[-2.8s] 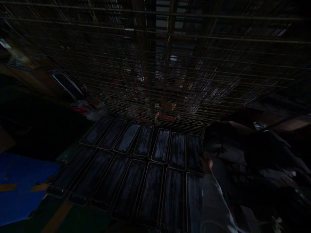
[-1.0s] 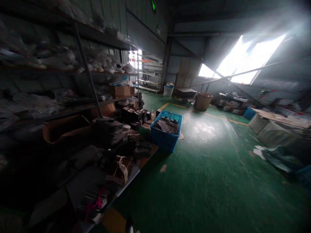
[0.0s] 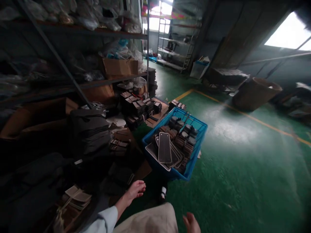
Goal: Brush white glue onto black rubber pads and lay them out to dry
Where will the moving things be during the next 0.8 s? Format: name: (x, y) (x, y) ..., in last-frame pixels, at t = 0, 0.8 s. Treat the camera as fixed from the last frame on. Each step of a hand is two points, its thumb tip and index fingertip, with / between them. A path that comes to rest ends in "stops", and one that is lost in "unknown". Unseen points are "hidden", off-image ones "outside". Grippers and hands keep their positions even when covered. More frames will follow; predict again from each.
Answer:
left hand: (147, 183)/(145, 184) (162, 149)/(161, 151)

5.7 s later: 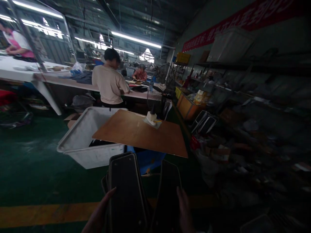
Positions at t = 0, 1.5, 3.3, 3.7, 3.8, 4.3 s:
stack of black rubber pads: (125, 193) (149, 136) (150, 138) (151, 137) (150, 138) (151, 140)
black rubber pad: (168, 194) (165, 127) stops
black rubber pad: hidden (147, 140) (174, 129) stops
black rubber pad: hidden hidden (150, 139) (153, 138) (154, 138) (169, 143)
left hand: (117, 192)/(119, 193) (146, 131)/(146, 134) (148, 134)/(146, 137) (151, 133)/(147, 135) (151, 134)/(147, 136) (149, 138)/(146, 140)
right hand: (178, 198)/(178, 190) (164, 123)/(165, 125) (175, 126)/(178, 127) (155, 135)/(156, 136) (156, 135)/(156, 137) (173, 140)/(171, 143)

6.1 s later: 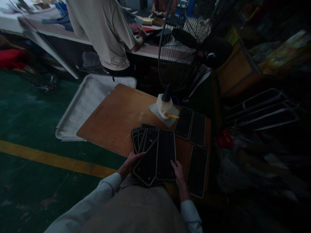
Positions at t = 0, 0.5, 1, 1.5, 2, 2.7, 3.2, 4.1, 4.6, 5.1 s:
stack of black rubber pads: (145, 157) (145, 157) (142, 155) (139, 152) (131, 151) (123, 149) (114, 147) (100, 137) stops
black rubber pad: (166, 155) (173, 159) (179, 163) stops
black rubber pad: (148, 163) (147, 161) (147, 158) (146, 159) (160, 153) (160, 149) stops
black rubber pad: hidden hidden hidden hidden (134, 152) (132, 152) (141, 148) (140, 144) stops
black rubber pad: hidden hidden hidden hidden hidden hidden (114, 148) (101, 138) stops
left hand: (146, 153)/(145, 151) (142, 154)/(141, 150) (139, 152)/(136, 149) (138, 152)/(136, 149) (127, 149)/(127, 145) (122, 148)/(124, 143) (111, 145)/(111, 142) (97, 135)/(102, 132) stops

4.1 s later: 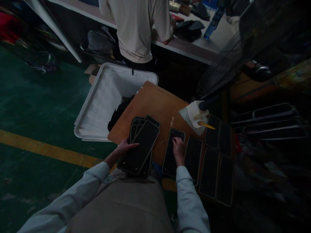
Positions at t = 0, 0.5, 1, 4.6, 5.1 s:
right hand: (174, 140)/(172, 139) (173, 139)/(173, 141) (174, 141)/(173, 141) (174, 183)/(173, 180) (179, 188)/(177, 189)

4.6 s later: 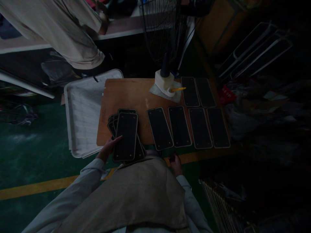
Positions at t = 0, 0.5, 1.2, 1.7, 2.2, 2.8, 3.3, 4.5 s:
stack of black rubber pads: (125, 137) (126, 136) (126, 138) (124, 139) (118, 139) (110, 137) (97, 137) (89, 138)
black rubber pad: (126, 137) (126, 137) (126, 138) (127, 138) (141, 132) (138, 126) stops
black rubber pad: hidden hidden hidden hidden (120, 140) (112, 138) (118, 130) (119, 127)
left hand: (123, 137)/(122, 136) (123, 137)/(123, 136) (123, 136)/(122, 134) (120, 135)/(120, 133) (112, 133)/(114, 133) (104, 130)/(108, 130) (92, 133)/(95, 131) (81, 136)/(84, 135)
right hand: (169, 152)/(169, 151) (176, 154)/(175, 156) (159, 136)/(158, 130) (130, 134)/(136, 133) (141, 124)/(143, 127) (128, 127)/(134, 125) (122, 124)/(126, 129) (124, 130)/(123, 125)

